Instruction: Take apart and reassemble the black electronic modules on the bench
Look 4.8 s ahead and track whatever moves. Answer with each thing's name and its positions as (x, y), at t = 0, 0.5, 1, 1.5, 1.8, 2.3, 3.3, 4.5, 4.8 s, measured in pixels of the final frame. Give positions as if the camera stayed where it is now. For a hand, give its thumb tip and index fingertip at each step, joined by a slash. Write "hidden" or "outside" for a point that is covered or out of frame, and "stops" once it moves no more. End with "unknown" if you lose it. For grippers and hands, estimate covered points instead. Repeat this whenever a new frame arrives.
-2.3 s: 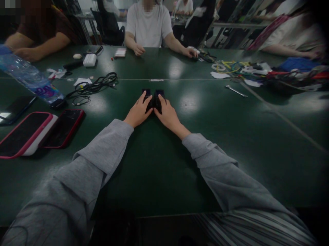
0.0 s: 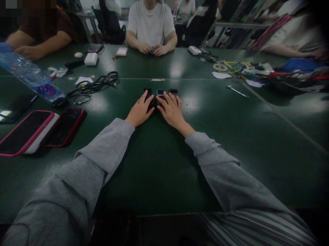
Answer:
black plastic module shell: (149, 97) (149, 97) (148, 96) (149, 94) (143, 90) (145, 87) (133, 93) stops
left hand: (153, 108)/(154, 95) (152, 109)/(153, 96) (153, 108)/(153, 95) (154, 106)/(153, 92) (150, 103)/(148, 88) (150, 104)/(148, 86) (140, 108)/(145, 100) (144, 107)/(149, 99) (144, 107)/(150, 100)

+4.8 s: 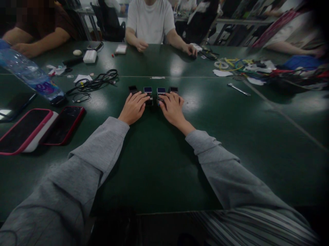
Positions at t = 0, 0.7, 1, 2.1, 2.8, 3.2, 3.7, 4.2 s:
black plastic module shell: (174, 91) (174, 91) (174, 91) (174, 91) (172, 95) (172, 97) (172, 98) (172, 95)
right hand: (161, 101)/(159, 97) (161, 101)/(159, 97) (161, 101)/(159, 97) (167, 97)/(162, 94) (171, 98)/(169, 92) (175, 95)/(175, 92) (176, 94)/(176, 93) (180, 92)/(177, 94)

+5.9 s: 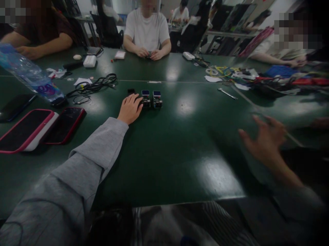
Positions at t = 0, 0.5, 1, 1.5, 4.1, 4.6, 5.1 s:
green circuit board with display: (157, 99) (158, 100) (160, 101) (162, 101) hidden hidden (227, 122)

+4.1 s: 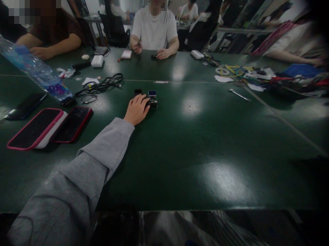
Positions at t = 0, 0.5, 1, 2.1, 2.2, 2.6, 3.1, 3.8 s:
black plastic module shell: hidden hidden (240, 129) (138, 134) stops
green circuit board with display: hidden hidden (240, 126) (138, 132) stops
green circuit board with display: (153, 99) (153, 99) (153, 99) (153, 99) (153, 99) (154, 99) (161, 104) (164, 106)

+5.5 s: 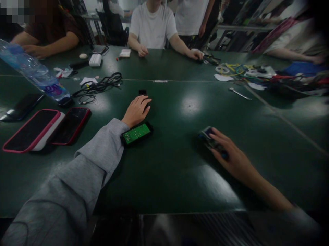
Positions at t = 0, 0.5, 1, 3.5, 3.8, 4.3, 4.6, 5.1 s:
black plastic module shell: (143, 93) (143, 93) (143, 100) (247, 118) (159, 100) (152, 100) stops
green circuit board with display: (213, 141) (259, 151) outside hidden hidden hidden hidden hidden
left hand: (150, 107)/(152, 100) (150, 107)/(152, 100) (141, 98)/(144, 95) (143, 103)/(148, 101) (142, 99)/(146, 97) (145, 100)/(147, 97) stops

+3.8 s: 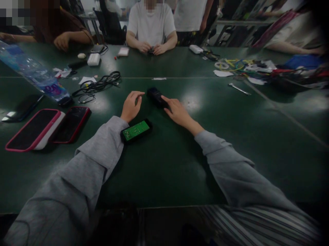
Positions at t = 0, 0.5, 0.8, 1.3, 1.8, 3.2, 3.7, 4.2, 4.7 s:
black plastic module shell: (137, 133) (137, 133) (137, 133) (136, 132) (173, 107) (161, 103) stops
black plastic module shell: (157, 98) (151, 98) (150, 97) (150, 97) (146, 99) (152, 102) stops
green circuit board with display: (136, 131) (136, 131) (136, 131) (136, 130) (174, 104) (161, 100) stops
left hand: (141, 97)/(145, 95) (144, 98)/(146, 95) (144, 98)/(146, 95) (144, 98)/(146, 95) (143, 99)/(141, 96) (154, 114)/(153, 95) stops
right hand: (165, 110)/(162, 97) (164, 110)/(160, 97) (161, 110)/(159, 97) (143, 135)/(138, 120) (172, 112)/(179, 103) (160, 113)/(160, 99) stops

